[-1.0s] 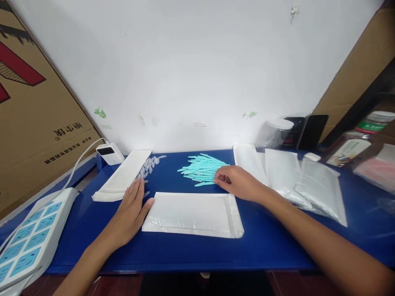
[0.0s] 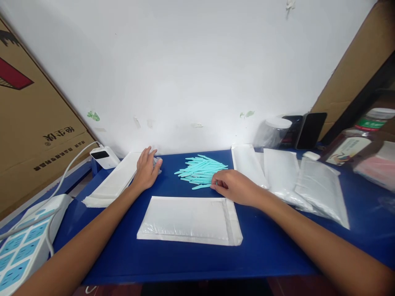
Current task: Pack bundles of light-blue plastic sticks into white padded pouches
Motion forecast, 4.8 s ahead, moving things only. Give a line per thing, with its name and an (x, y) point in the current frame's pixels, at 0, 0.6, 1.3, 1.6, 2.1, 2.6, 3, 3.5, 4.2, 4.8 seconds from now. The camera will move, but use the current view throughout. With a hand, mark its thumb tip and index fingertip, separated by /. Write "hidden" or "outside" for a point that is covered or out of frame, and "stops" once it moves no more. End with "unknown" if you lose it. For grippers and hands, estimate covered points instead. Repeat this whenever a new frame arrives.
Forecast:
bundle of light-blue plastic sticks: (207, 186) (208, 185) (204, 173) (202, 169) (204, 170) (204, 170) (204, 168) (203, 176) (215, 175) (216, 170)
clear plastic cap: hidden (163, 170) (172, 169) (179, 168) (184, 168) (188, 170) (187, 170) (190, 176) (204, 172) (205, 167)
left hand: (161, 160)/(159, 151) (165, 173)/(161, 173) (172, 168)/(170, 173) (177, 168)/(178, 167) (181, 172)/(182, 169) (182, 172)/(183, 170) (183, 171)/(183, 167) (188, 179)/(187, 176) (152, 174)/(153, 173) (164, 178)/(161, 180)
right hand: (214, 186)/(216, 192) (217, 187)/(220, 187) (214, 176)/(220, 180) (212, 170)/(218, 177) (212, 168)/(217, 174) (213, 166)/(218, 172) (215, 161)/(219, 167) (211, 172)/(212, 176) (214, 182)/(220, 185) (214, 174)/(222, 178)

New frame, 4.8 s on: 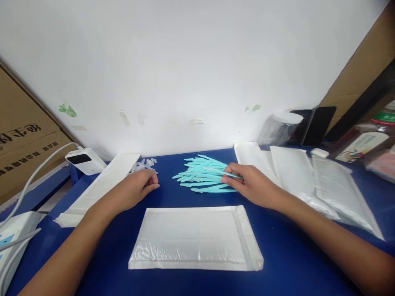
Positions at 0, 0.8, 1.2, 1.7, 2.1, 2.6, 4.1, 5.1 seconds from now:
bundle of light-blue plastic sticks: (222, 173) (222, 172) (221, 173) (222, 174) (224, 174) (216, 187) (223, 171) (225, 173)
clear plastic cap: hidden (177, 175) (179, 173) (181, 171) (185, 182) (194, 187) hidden hidden
clear plastic cap: hidden hidden hidden hidden hidden hidden (163, 178) (190, 181)
left hand: (160, 184)/(157, 187) (176, 176)/(178, 174) (178, 175)/(179, 169) (178, 176)/(179, 173) (183, 183)/(184, 182) (193, 187)/(194, 188) (163, 180)/(159, 183) (186, 181)/(188, 183)
right hand: (221, 177)/(230, 182) (221, 177)/(229, 181) (220, 178)/(228, 183) (220, 181)/(230, 186) (219, 184)/(231, 187) (214, 192)/(231, 196) (221, 180)/(232, 183) (218, 183)/(228, 184)

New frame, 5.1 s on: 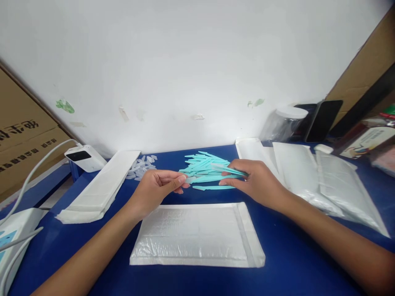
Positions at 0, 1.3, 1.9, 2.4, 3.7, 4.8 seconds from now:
bundle of light-blue plastic sticks: (226, 171) (219, 186) (220, 179) (224, 172) (246, 153) (247, 152)
clear plastic cap: (190, 179) (198, 188) hidden hidden hidden hidden
clear plastic cap: hidden hidden hidden (152, 182) (184, 174) (191, 176)
left hand: (186, 179)/(188, 181) (196, 188)/(195, 189) (145, 177)/(146, 175) (153, 182)/(149, 184) (182, 175)/(181, 172) (191, 180)/(187, 179)
right hand: (219, 181)/(229, 182) (216, 192)/(221, 192) (221, 191)/(227, 190) (222, 182)/(235, 187) (230, 157)/(229, 165) (234, 152)/(230, 163)

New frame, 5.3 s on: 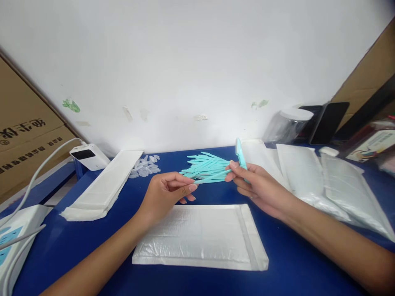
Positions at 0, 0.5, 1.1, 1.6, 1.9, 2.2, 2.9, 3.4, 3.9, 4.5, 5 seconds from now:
bundle of light-blue plastic sticks: (242, 160) (223, 176) (223, 178) (225, 175) (225, 175) (230, 166) (231, 171) (231, 170) stops
clear plastic cap: hidden hidden hidden hidden hidden (158, 172) (177, 170) (185, 176) (186, 173) (188, 175) (192, 178)
left hand: (198, 186)/(193, 185) (196, 184)/(193, 182) (191, 181)/(190, 174) (154, 172)/(157, 169) (152, 174)/(156, 170) (154, 173)/(154, 174) (182, 168)/(181, 168) (185, 169)/(181, 174) (188, 176)/(182, 175) (187, 177)/(186, 174) (191, 181)/(188, 180)
right hand: (230, 161)/(228, 178) (221, 183)/(228, 185) (219, 186)/(230, 189) (225, 182)/(225, 179) (226, 181)/(228, 182) (228, 173)/(240, 179) (223, 177)/(235, 184) (223, 178)/(235, 185) (224, 176)/(235, 185) (225, 176)/(240, 184) (224, 179)/(237, 187)

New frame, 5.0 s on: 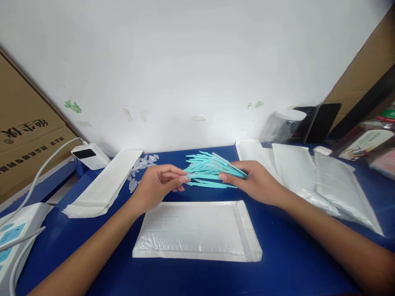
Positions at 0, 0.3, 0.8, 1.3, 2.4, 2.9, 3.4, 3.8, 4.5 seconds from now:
white padded pouch: (197, 229) (197, 229) (200, 228) (191, 208) (192, 189) (200, 191) (162, 163) (209, 189) (196, 223)
bundle of light-blue plastic sticks: (230, 166) (224, 175) (234, 161) (240, 162) (243, 172) (245, 181) hidden hidden hidden
clear plastic cap: (190, 176) (196, 182) hidden hidden hidden hidden hidden hidden hidden
left hand: (189, 178)/(187, 177) (195, 184)/(193, 184) (204, 278)/(210, 206) (201, 222)/(198, 191) (189, 201)/(192, 176) (196, 204)/(200, 177) (184, 174)/(168, 157) (189, 210)/(200, 177) (150, 171)/(148, 170)
right hand: (220, 176)/(233, 184) (215, 186)/(226, 193) (227, 169)/(235, 179) (237, 172)/(230, 180) (243, 170)/(250, 183) (233, 180)/(227, 183) (264, 143)/(254, 150) (248, 144)/(240, 161) (224, 180)/(229, 186)

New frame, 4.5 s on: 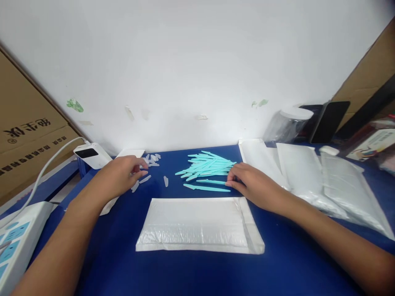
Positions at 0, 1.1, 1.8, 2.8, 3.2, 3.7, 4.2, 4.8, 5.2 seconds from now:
bundle of light-blue plastic sticks: (214, 182) (211, 175) (211, 178) (212, 179) (225, 171) (231, 169) (232, 168) (219, 187) (230, 175)
clear plastic cap: hidden (188, 177) (193, 182) (199, 178) (211, 168) (218, 169) (219, 170) (204, 192) (222, 176)
clear plastic cap: hidden hidden hidden (154, 178) (181, 175) (187, 175) (188, 176) (195, 187) hidden
left hand: (152, 171)/(150, 169) (188, 178)/(191, 172) (192, 183)/(189, 184) (156, 180)/(150, 183) (179, 177)/(177, 177) (183, 176)/(185, 173) (183, 178)/(186, 178) (192, 188)/(194, 191) (153, 178)/(146, 176)
right hand: (227, 181)/(232, 186) (229, 172)/(230, 177) (229, 173)/(229, 178) (215, 188)/(225, 192) (222, 176)/(228, 177) (228, 170)/(231, 173) (229, 169)/(230, 170) (222, 190)/(220, 183) (234, 177)/(226, 172)

